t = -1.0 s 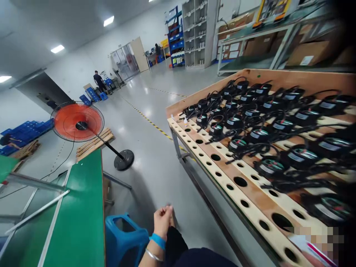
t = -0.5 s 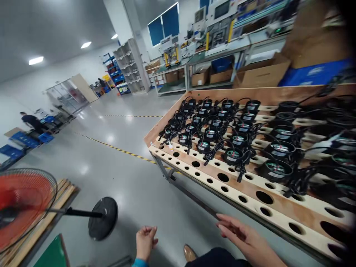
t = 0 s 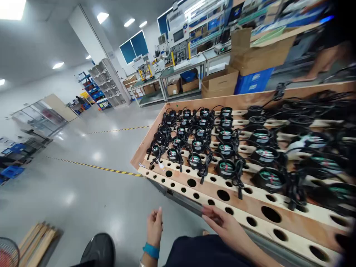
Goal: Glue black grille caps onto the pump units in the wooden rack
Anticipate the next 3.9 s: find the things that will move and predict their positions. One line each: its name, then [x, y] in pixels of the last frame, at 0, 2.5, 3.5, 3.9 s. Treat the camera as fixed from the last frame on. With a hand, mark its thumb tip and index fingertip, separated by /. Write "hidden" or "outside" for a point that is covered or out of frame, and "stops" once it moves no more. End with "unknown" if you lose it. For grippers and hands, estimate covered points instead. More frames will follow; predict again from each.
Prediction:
white glue bottle with needle nozzle: [161, 165] [152, 171] [154, 153] [153, 151]
left hand: [159, 207]/[161, 215] [162, 140]/[165, 143] [159, 142]/[158, 141] [160, 142]/[159, 141]
right hand: [204, 215]/[200, 209] [153, 176]/[160, 175] [156, 152]/[156, 155] [155, 150]/[155, 153]

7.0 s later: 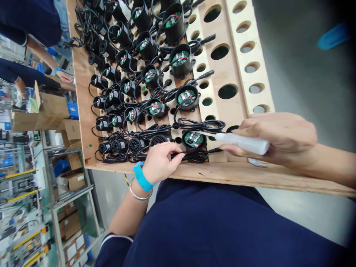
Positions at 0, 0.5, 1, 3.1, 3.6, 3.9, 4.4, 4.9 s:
white glue bottle with needle nozzle: [244, 142] [227, 116] [215, 96] hidden [221, 105] [222, 102] stops
black grille cap: hidden hidden hidden hidden hidden [108, 111] [204, 180] [228, 143]
left hand: [183, 155]/[180, 158] [181, 153]/[181, 155] [179, 150]/[183, 155] [123, 147]/[119, 144] [125, 109]/[122, 108] [108, 114]/[111, 114] [188, 176]/[202, 169] [181, 155]/[179, 148]

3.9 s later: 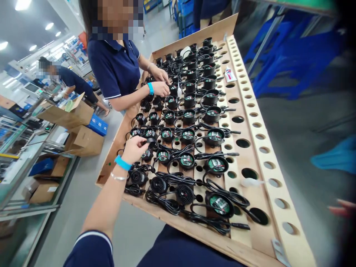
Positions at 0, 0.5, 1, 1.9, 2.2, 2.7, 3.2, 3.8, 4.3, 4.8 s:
black grille cap: [150, 142] [254, 256] [265, 225] [249, 215] [240, 212] [225, 203] [222, 201] [224, 204] [223, 204] [227, 205]
left hand: [150, 145]/[151, 145] [235, 244]/[249, 243] [208, 216]/[207, 206] [208, 194]/[211, 198] [211, 196]/[210, 200] [213, 193]/[209, 200] [213, 194]/[208, 200] [220, 227]/[222, 211] [216, 221]/[218, 209] [224, 228]/[221, 221]

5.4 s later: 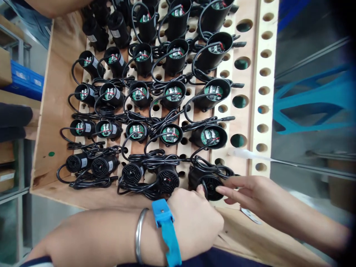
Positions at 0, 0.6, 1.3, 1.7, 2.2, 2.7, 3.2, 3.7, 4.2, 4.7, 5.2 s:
black grille cap: [212, 187] [211, 184] [212, 190] [201, 180] [206, 186] [208, 184] [210, 187] [220, 199] [215, 195] [212, 193] [209, 183]
left hand: [207, 211]/[203, 196] [201, 201]/[201, 195] [244, 266]/[215, 196] [202, 203]/[202, 185] [215, 215]/[206, 181] [239, 250]/[211, 194] [252, 256]/[212, 196] outside/[220, 197] [265, 260]/[218, 190] [267, 262]/[214, 190] [204, 236]/[207, 190]
right hand: [215, 185]/[228, 200] [209, 181]/[226, 199] [206, 185]/[226, 196] [209, 179]/[216, 194] [202, 180]/[213, 193] [298, 216]/[273, 207] [239, 166]/[235, 143] [236, 164]/[229, 146] [241, 167]/[229, 148] [231, 161]/[227, 146] [222, 155]/[228, 143]

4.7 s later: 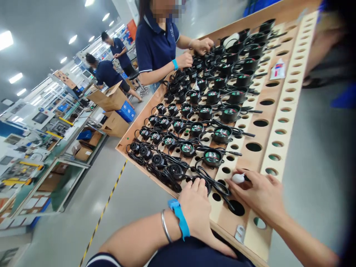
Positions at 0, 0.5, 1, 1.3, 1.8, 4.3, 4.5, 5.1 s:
white glue bottle with needle nozzle: [238, 178] [243, 177] [240, 175] [241, 174] [240, 172] hidden [155, 123] [154, 124]
left hand: [230, 251]/[207, 187] [190, 218]/[204, 189] [199, 206]/[208, 188] [201, 188]/[211, 185] [221, 201]/[230, 189] [141, 131]/[140, 134] stops

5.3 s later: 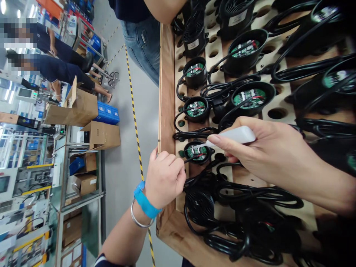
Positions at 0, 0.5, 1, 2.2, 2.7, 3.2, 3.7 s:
white glue bottle with needle nozzle: [234, 136] [233, 138] [234, 137] [239, 138] [218, 129] [204, 123] [192, 118]
left hand: [181, 164]/[180, 173] [181, 165]/[180, 172] [181, 165]/[181, 172] [182, 166]/[183, 172] [181, 158]/[185, 163] [183, 158]/[188, 167] [185, 158]/[189, 167]

